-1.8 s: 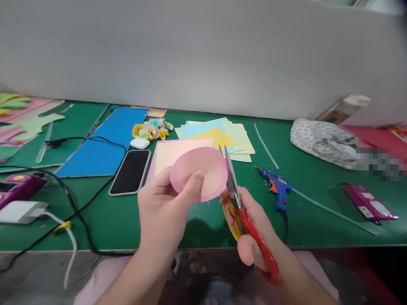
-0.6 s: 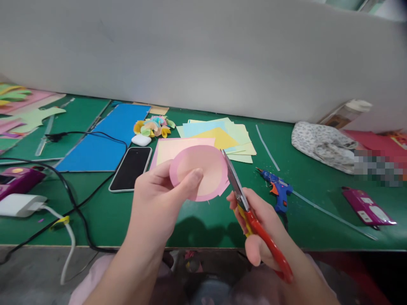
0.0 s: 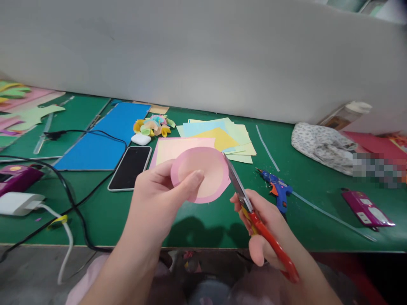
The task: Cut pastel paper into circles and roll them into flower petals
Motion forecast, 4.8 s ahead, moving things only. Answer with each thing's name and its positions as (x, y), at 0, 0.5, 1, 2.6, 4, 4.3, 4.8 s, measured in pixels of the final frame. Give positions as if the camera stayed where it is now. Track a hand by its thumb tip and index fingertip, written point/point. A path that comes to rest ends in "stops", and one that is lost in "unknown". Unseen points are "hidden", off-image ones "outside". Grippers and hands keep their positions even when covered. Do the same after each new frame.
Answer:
pink and peach layered paper circle: (200, 175) (205, 179) (209, 180) (215, 186) (218, 191) (218, 192) (222, 196)
red and yellow handled scissors: (252, 214) (262, 219) (265, 219) (262, 218) (273, 224) (274, 224) (281, 226)
left hand: (202, 171)/(195, 180) (207, 175)/(200, 184) (212, 176)/(204, 186) (220, 180)/(216, 184) (223, 190)/(220, 190) (224, 192)/(221, 190) (226, 193)/(220, 201)
right hand: (253, 264)/(228, 203) (270, 266)/(240, 209) (273, 266)/(244, 211) (260, 264)/(236, 206) (291, 274)/(253, 220) (288, 277)/(254, 221) (268, 283)/(260, 226)

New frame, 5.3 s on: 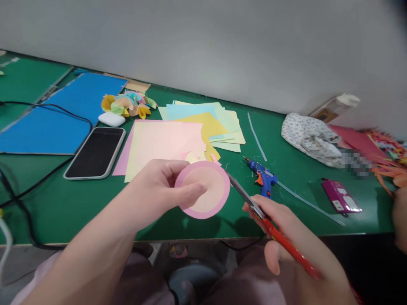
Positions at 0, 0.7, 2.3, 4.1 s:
pink and peach layered paper circle: (202, 190) (217, 202) (167, 158) (182, 173)
red and yellow handled scissors: (266, 221) (272, 189) hidden (235, 213)
left hand: (207, 185)/(199, 193) (218, 202)/(206, 210) (166, 151)/(165, 157) (185, 166)/(181, 175)
right hand: (246, 271)/(245, 221) (240, 200)/(250, 176) unknown

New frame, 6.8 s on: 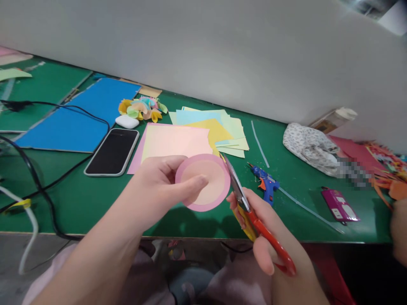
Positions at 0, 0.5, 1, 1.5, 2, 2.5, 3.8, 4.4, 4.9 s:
pink and peach layered paper circle: (203, 182) (203, 183) (205, 186) (206, 188) (206, 189) (200, 182) (222, 186) stops
red and yellow handled scissors: hidden hidden (256, 217) (258, 218) (260, 220) (269, 227) (254, 183) stops
left hand: (208, 177)/(199, 186) (210, 179)/(200, 188) (211, 182)/(206, 188) (210, 182)/(203, 192) (208, 187)/(202, 194) (201, 181)/(188, 191) (227, 183)/(221, 187) (226, 183)/(221, 185) (225, 183)/(217, 184)

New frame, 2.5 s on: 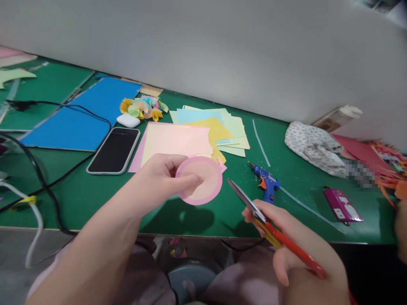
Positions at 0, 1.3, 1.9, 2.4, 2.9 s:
pink and peach layered paper circle: (199, 180) (221, 185) (220, 184) (220, 184) (163, 143)
red and yellow handled scissors: (268, 226) (253, 182) (253, 181) (254, 181) (221, 216)
left hand: (200, 179)/(187, 190) (227, 182)/(221, 185) (225, 182)/(220, 184) (224, 181)/(217, 183) (170, 139)/(163, 141)
right hand: (268, 287)/(246, 222) (232, 186)/(240, 169) (232, 185)/(240, 169) (232, 183)/(241, 167) (216, 279)/(201, 203)

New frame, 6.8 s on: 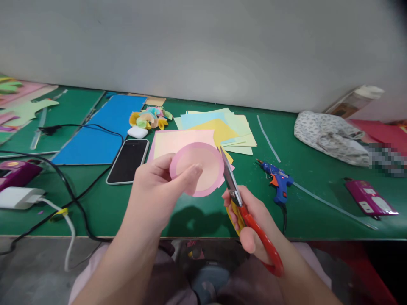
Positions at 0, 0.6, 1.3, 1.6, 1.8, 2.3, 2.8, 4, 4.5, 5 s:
pink and peach layered paper circle: (196, 169) (196, 170) (196, 171) (196, 171) (195, 171) (195, 171) (203, 176) (203, 177) stops
red and yellow handled scissors: (242, 209) (244, 209) (247, 209) (248, 209) (248, 209) (247, 209) (248, 208) hidden (252, 209) (254, 210)
left hand: (199, 165)/(194, 168) (200, 166)/(194, 173) (200, 166)/(195, 174) (201, 166)/(196, 170) (200, 167)/(195, 169) (201, 166)/(196, 170) (207, 171)/(203, 172) (206, 173)/(201, 171) (206, 176)/(192, 187) (206, 178)/(199, 184)
right hand: (228, 203)/(221, 199) (250, 245)/(225, 202) (253, 244)/(227, 202) (253, 244)/(230, 203) (253, 242)/(230, 202) (261, 270)/(224, 197) (270, 256)/(226, 194) unknown

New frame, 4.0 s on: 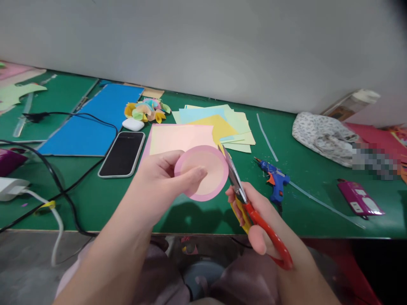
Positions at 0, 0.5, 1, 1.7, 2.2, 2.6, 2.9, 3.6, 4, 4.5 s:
pink and peach layered paper circle: (202, 173) (201, 175) (201, 176) (202, 179) (202, 180) (202, 182) (202, 181) (195, 176) (225, 205) (229, 186)
red and yellow handled scissors: hidden (250, 207) (252, 208) (256, 209) (257, 211) (257, 211) (257, 212) (274, 220) (259, 187) (262, 179)
left hand: (205, 169)/(200, 166) (205, 172)/(190, 182) (204, 174)/(197, 180) (204, 177)/(201, 180) (205, 178)/(199, 183) (206, 178)/(199, 184) (206, 179)/(202, 183) (197, 175)/(186, 183) (229, 201)/(213, 206) (234, 183)/(225, 189)

